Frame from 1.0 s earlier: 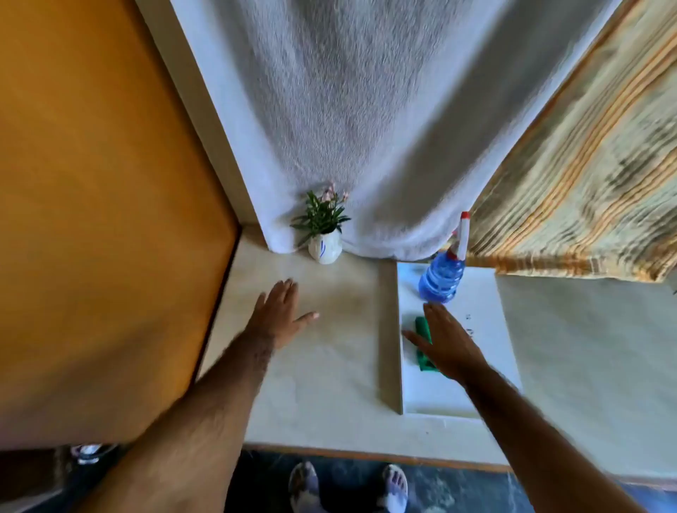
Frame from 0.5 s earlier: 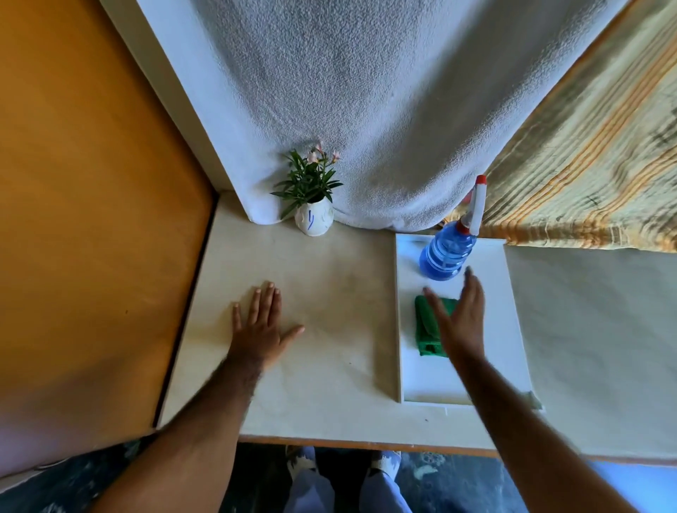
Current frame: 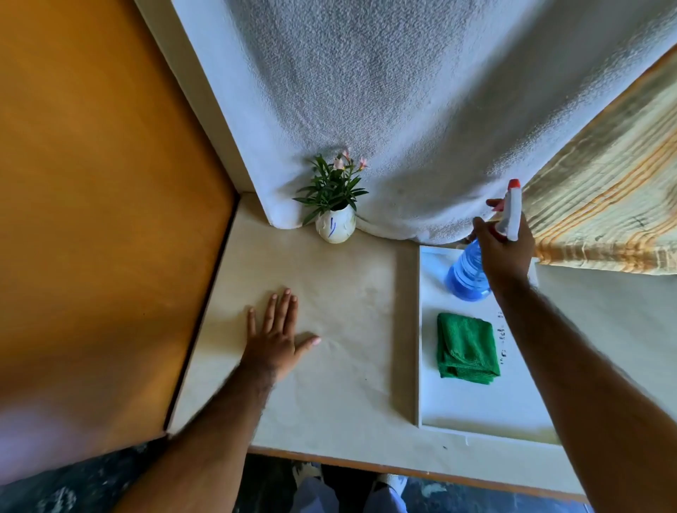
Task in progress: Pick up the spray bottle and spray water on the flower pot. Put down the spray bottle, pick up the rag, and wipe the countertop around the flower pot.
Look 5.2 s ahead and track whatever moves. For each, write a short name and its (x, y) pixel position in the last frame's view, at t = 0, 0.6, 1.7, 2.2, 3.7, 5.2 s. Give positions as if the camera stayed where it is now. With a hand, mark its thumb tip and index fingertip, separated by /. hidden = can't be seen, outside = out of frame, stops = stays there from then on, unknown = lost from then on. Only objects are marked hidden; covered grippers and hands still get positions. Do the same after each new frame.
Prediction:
blue spray bottle: (478, 261) (376, 314) (392, 298) (477, 255) (484, 259) (484, 259)
green folded rag: (467, 347) (467, 347) (467, 347) (467, 347) (351, 273) (313, 246)
right hand: (478, 221)/(488, 206) (337, 259)/(349, 270) (373, 244)/(372, 255) (487, 209)/(494, 196) (367, 288)/(351, 265) (330, 254)/(311, 244)

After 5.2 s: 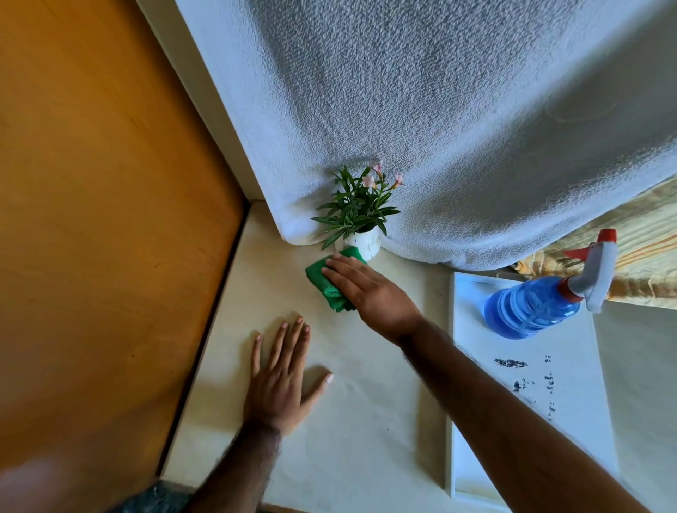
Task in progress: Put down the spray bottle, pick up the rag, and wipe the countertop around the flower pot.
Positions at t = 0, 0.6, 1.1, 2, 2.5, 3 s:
green folded rag: (334, 278) (337, 266) (334, 288) (327, 278) (359, 297) (494, 383)
right hand: (354, 284)/(330, 270) (355, 272)/(334, 260) (358, 292)/(331, 275) (348, 282)/(327, 267) (379, 309)/(359, 281) (502, 416)/(499, 372)

